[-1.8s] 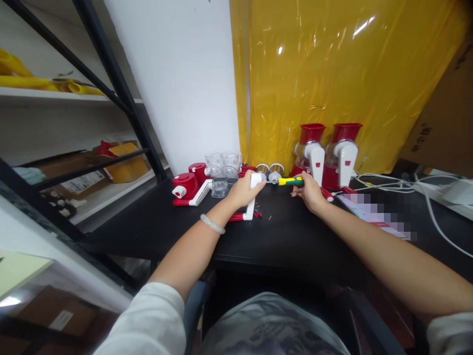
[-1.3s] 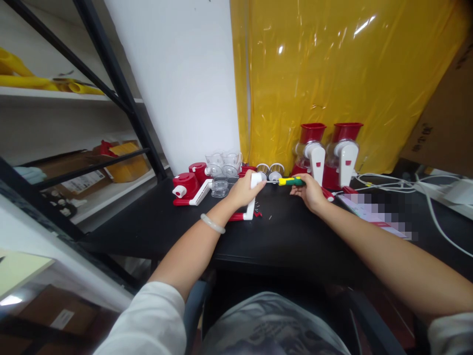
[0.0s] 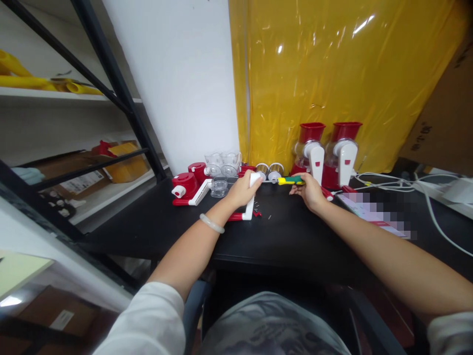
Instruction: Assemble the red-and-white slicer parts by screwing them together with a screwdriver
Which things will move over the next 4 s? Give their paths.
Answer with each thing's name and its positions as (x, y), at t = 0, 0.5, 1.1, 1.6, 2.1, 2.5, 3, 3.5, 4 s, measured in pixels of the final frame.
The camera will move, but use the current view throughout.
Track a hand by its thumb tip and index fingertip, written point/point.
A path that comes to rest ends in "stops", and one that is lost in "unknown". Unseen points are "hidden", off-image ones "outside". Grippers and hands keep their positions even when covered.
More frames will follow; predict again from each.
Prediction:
right hand: (299, 177)/(295, 176) (298, 171)/(297, 178) (301, 176)/(296, 176) (298, 176)/(296, 177) (299, 176)/(297, 176) (299, 171)/(298, 176) (300, 168)/(299, 179) (301, 167)/(301, 181) (303, 167)/(302, 184)

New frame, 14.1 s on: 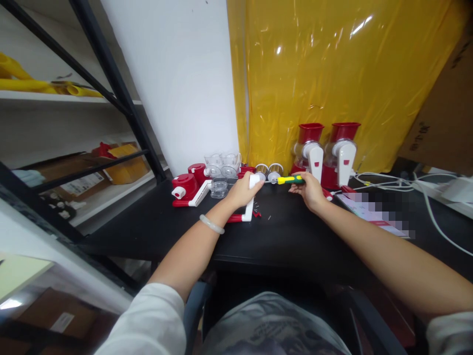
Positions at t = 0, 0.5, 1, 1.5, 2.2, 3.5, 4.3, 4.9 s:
yellow and green screwdriver: (285, 180) (285, 180) (282, 178) (278, 174) (280, 179) stops
right hand: (300, 177)/(295, 174) (299, 168)/(297, 177) (294, 175)/(290, 174) (293, 163)/(289, 171) (294, 170)/(291, 176) (294, 170)/(292, 176) (294, 176)/(289, 175) (294, 175)/(291, 176)

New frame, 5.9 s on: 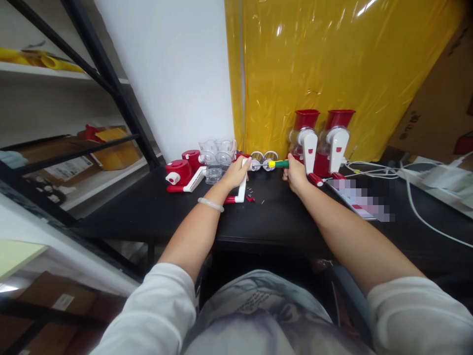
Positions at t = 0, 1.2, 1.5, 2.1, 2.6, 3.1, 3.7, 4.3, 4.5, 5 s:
yellow and green screwdriver: (275, 165) (277, 166) (275, 164) (276, 163) (275, 158) (283, 151) (280, 150) (277, 150) (277, 150) (276, 154)
white crank handle with red grip: (242, 185) (241, 181) (241, 182) (242, 185) (240, 180) (240, 155) (238, 157) (233, 157) (234, 156) (240, 169)
left hand: (251, 159)/(250, 166) (258, 165)/(248, 158) (256, 163)/(247, 159) (253, 158)/(250, 165) (249, 154)/(248, 158) (254, 163)/(243, 142) (253, 166)/(242, 149) (247, 164)/(236, 147) (248, 162)/(237, 145) (253, 159)/(246, 149)
right hand: (288, 153)/(287, 163) (294, 155)/(286, 166) (290, 160)/(282, 161) (294, 149)/(289, 160) (289, 147)/(289, 153) (304, 134)/(301, 144) unknown

